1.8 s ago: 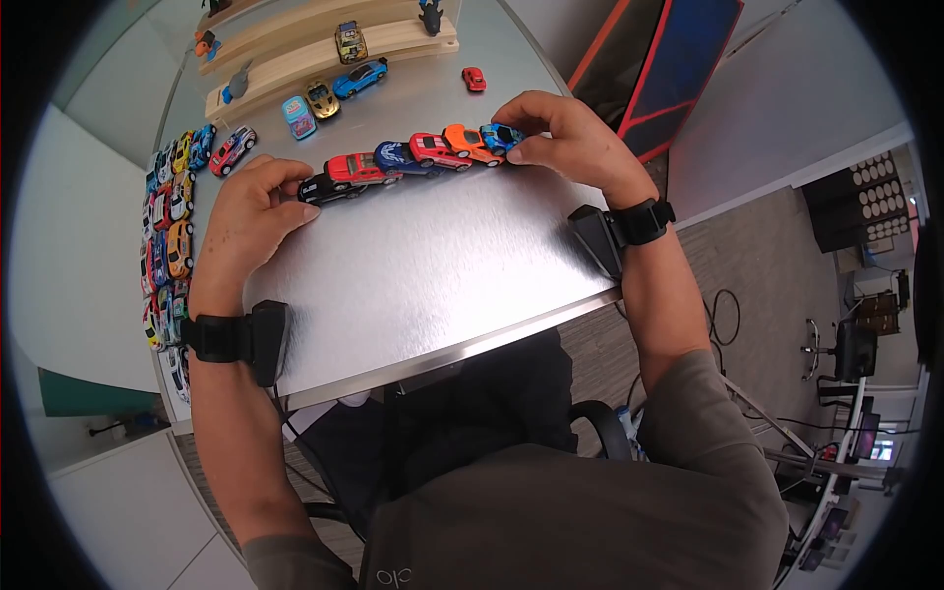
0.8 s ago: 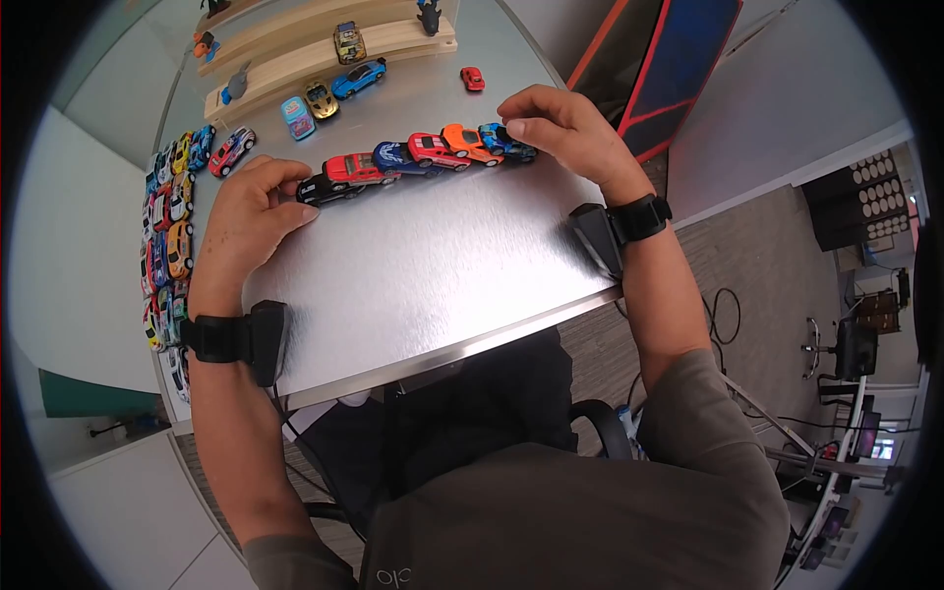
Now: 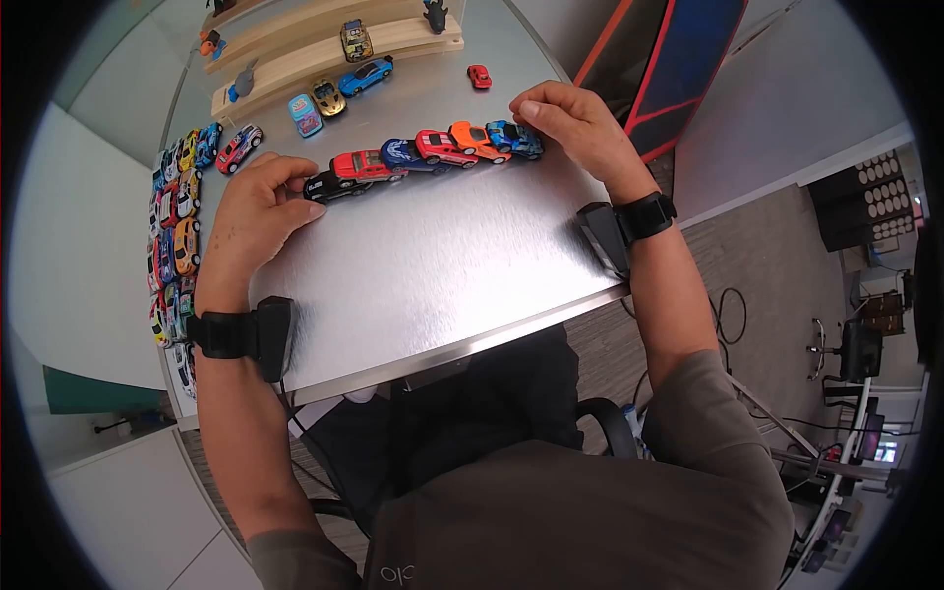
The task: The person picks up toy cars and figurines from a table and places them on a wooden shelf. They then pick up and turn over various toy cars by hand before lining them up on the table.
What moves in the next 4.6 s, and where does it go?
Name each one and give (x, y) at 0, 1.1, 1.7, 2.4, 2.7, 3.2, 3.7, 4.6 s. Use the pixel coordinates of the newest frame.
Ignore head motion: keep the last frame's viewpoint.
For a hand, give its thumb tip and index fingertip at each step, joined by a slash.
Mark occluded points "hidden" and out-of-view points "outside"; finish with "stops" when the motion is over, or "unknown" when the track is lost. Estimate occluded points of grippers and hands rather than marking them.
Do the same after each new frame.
red toy car with blue rear: (239, 147) (239, 147) (240, 146) (241, 158) (236, 166) (377, 208) (389, 218) (549, 129)
left hand: (309, 214)/(314, 174) (310, 167)/(300, 158) (233, 164)/(223, 136) (235, 179)/(225, 166) (226, 181)/(218, 160) (351, 227)/(355, 185) (371, 244)/(365, 200) (298, 216)/(295, 177)
right hand: (522, 105)/(513, 111) (523, 104)/(515, 112) (523, 104)/(514, 112) (524, 107)/(516, 114) (525, 104)/(518, 111) (459, 203)/(449, 140) (411, 247)/(405, 206) (555, 145)/(549, 123)

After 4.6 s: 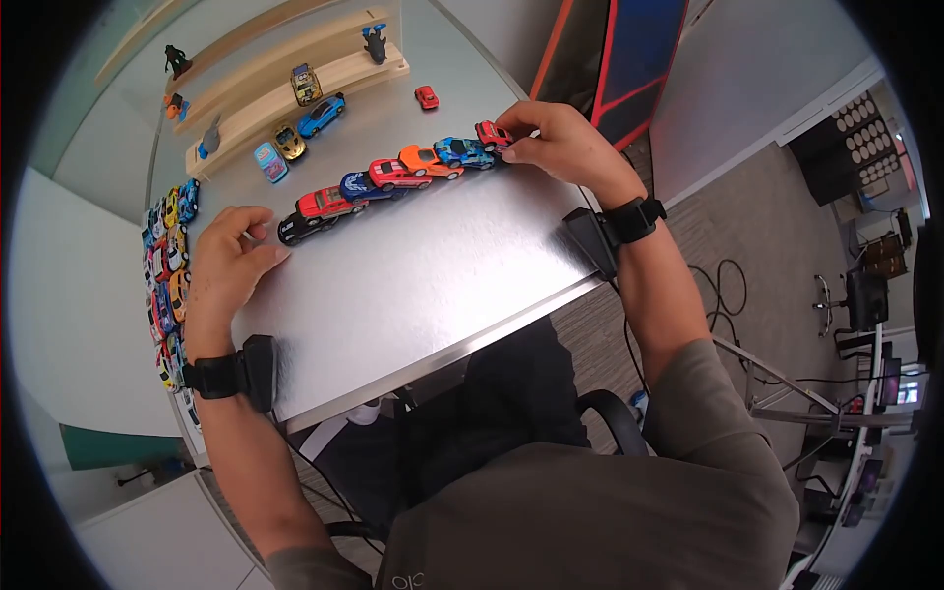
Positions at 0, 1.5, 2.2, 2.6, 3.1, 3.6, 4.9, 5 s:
right hand: (504, 151)/(497, 131) (505, 157)/(491, 132) (503, 158)/(488, 130) (511, 124)/(500, 113) (405, 186)/(395, 170) (305, 369)/(314, 352) (324, 380)/(328, 368) (322, 376)/(328, 367)

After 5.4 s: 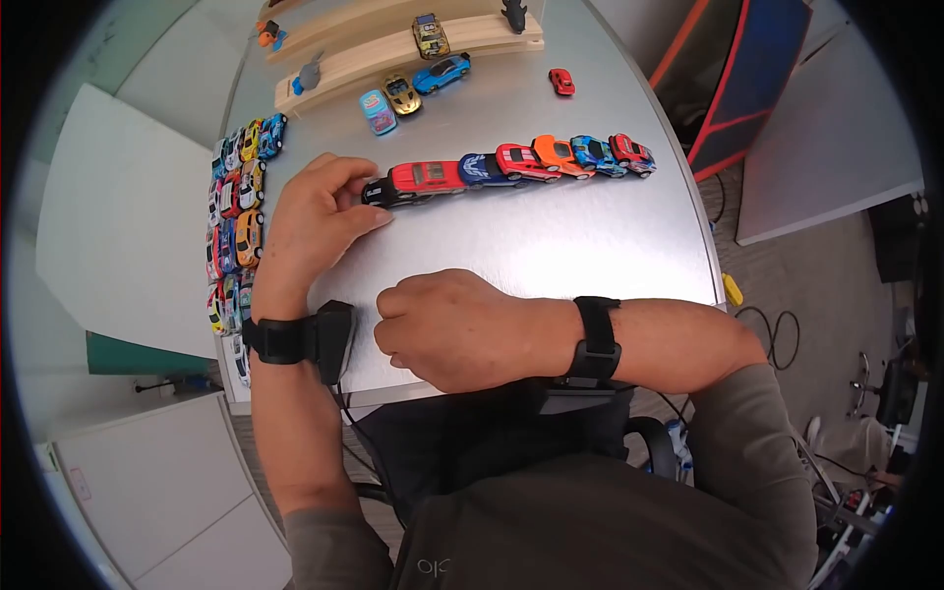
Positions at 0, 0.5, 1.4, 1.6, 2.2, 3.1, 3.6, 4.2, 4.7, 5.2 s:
green toy car: hidden hidden hidden hidden hidden hidden hidden (274, 306) (290, 311) (394, 296)
dark green and maroon toy car: hidden hidden (242, 302) hidden hidden hidden hidden (249, 306) (265, 314) (367, 310)
gray-green patterned toy car: hidden hidden (229, 307) (229, 307) (229, 307) (229, 307) (229, 307) (230, 311) (238, 311) (333, 286)
white, yellow and red toy car: hidden hidden (214, 313) (214, 313) (214, 313) (214, 313) (214, 313) (209, 312) (250, 300) (307, 285)
left hand: (380, 220)/(374, 177) (376, 211)/(361, 166) (351, 165)/(336, 153) (357, 167)/(342, 156) (358, 168)/(348, 158) (355, 167)/(351, 160) (328, 216)/(306, 181) (278, 344)/(223, 293) (308, 346)/(253, 295) (398, 336)/(351, 277)
right hand: (401, 357)/(413, 350) (404, 360)/(414, 351) (403, 358)/(412, 351) (403, 358)/(414, 348) (400, 359)/(412, 350) (401, 360)/(411, 350) (402, 354)/(403, 350) (400, 357)/(401, 353) (399, 341)/(386, 332) (393, 328)/(364, 290)

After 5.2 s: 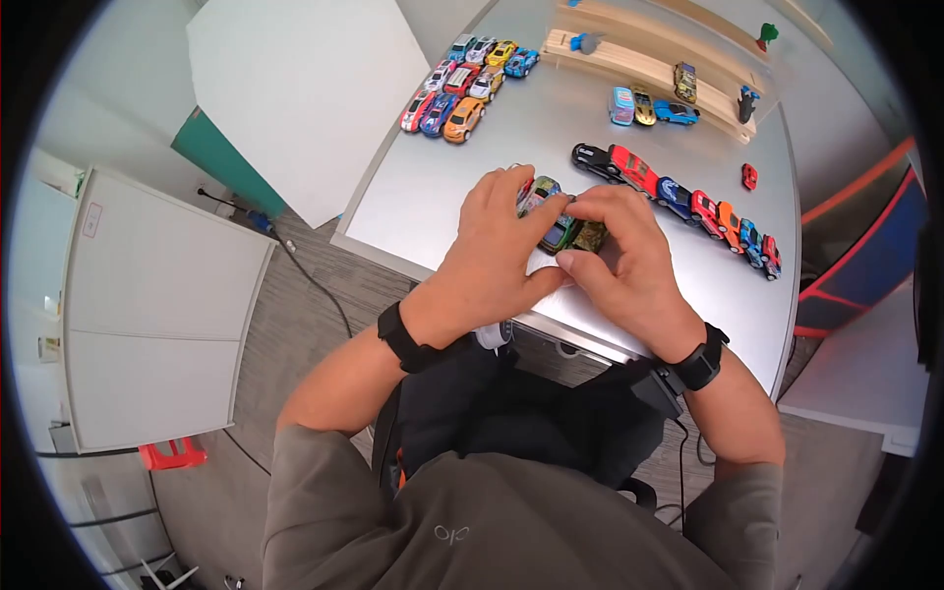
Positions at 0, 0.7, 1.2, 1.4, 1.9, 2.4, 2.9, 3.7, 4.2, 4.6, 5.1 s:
dark green and maroon toy car: (561, 230) (585, 231) (583, 235) (584, 235) (584, 237) stops
gray-green patterned toy car: (540, 196) (564, 209) (564, 209) (564, 209) (564, 209) (565, 224) stops
white, yellow and red toy car: (521, 180) (538, 195) stops
yellow-orange toy car: (463, 119) (463, 119) (469, 115) (469, 115) (530, 147) (552, 160) stops
blue toy car with red stripes: (438, 115) (438, 115) (448, 113) (449, 113) (510, 141) (536, 140) (525, 149) stops
red and white toy car: (417, 111) hidden hidden hidden hidden hidden (514, 129) (509, 120) (510, 122) (502, 125) hidden
left hand: (558, 269)/(563, 199) (476, 166)/(464, 106) (476, 131)/(454, 98) (476, 129)/(458, 99) (524, 162)/(521, 128) (531, 150)/(539, 123) (495, 137)/(526, 112) (485, 126)/(525, 105) (486, 130)/(518, 108) (488, 137)/(519, 108) (504, 177)/(551, 130)

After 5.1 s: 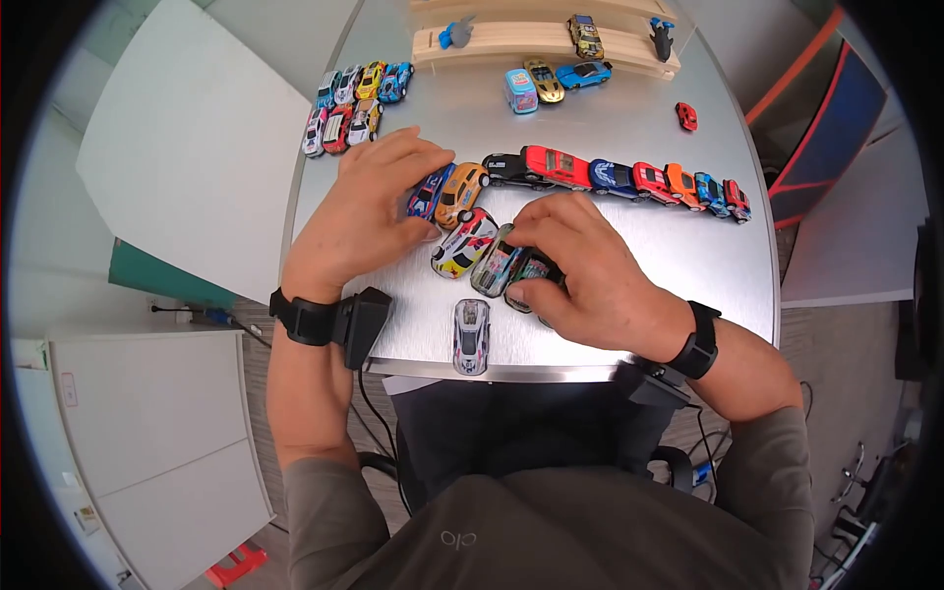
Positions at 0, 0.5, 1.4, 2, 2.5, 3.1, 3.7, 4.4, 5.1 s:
yellow-orange toy car: (460, 195) (470, 202) (466, 215) stops
blue toy car with red stripes: (429, 192) (429, 202) (420, 199) (418, 159) (417, 161) (424, 163) stops
left hand: (417, 229)/(447, 158) (428, 231)/(450, 165) (401, 221)/(399, 188) (390, 175)/(399, 142) (390, 179)/(400, 143) (396, 180)/(408, 139) (394, 182)/(404, 132) (398, 180)/(396, 129) (382, 161)/(381, 124)

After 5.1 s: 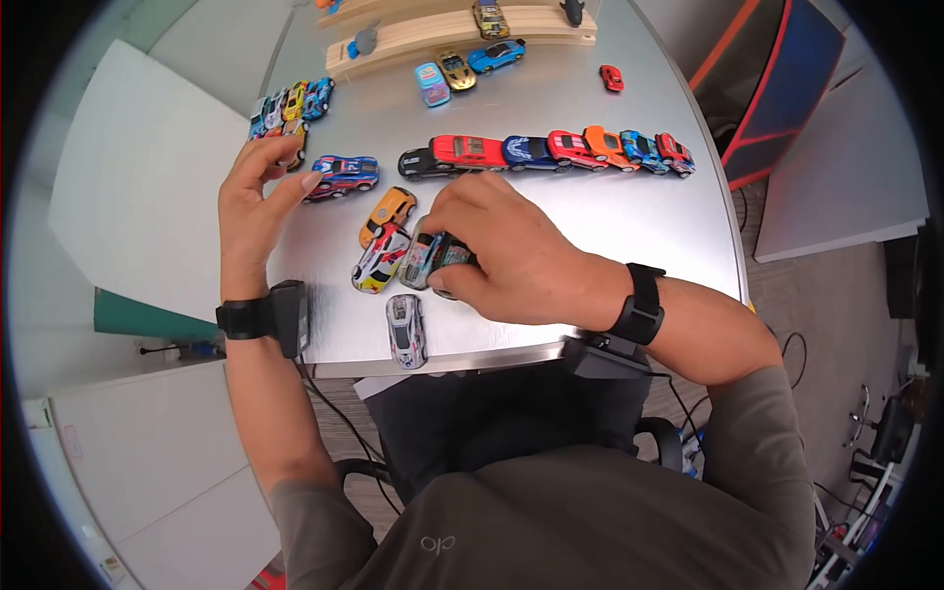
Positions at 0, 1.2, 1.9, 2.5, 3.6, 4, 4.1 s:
yellow-orange toy car: (388, 215) (388, 215) (392, 207) (392, 203) (383, 197) (367, 168) (364, 168)
left hand: (305, 178)/(300, 143) (353, 229)/(356, 193) (351, 245)/(358, 218) (356, 238)/(364, 209) (370, 233)/(366, 198) (340, 187)/(343, 152) (338, 182)/(342, 149)
right hand: (444, 279)/(432, 233) (446, 265)/(438, 228) (461, 161)/(448, 138) (447, 164)/(439, 145) stops

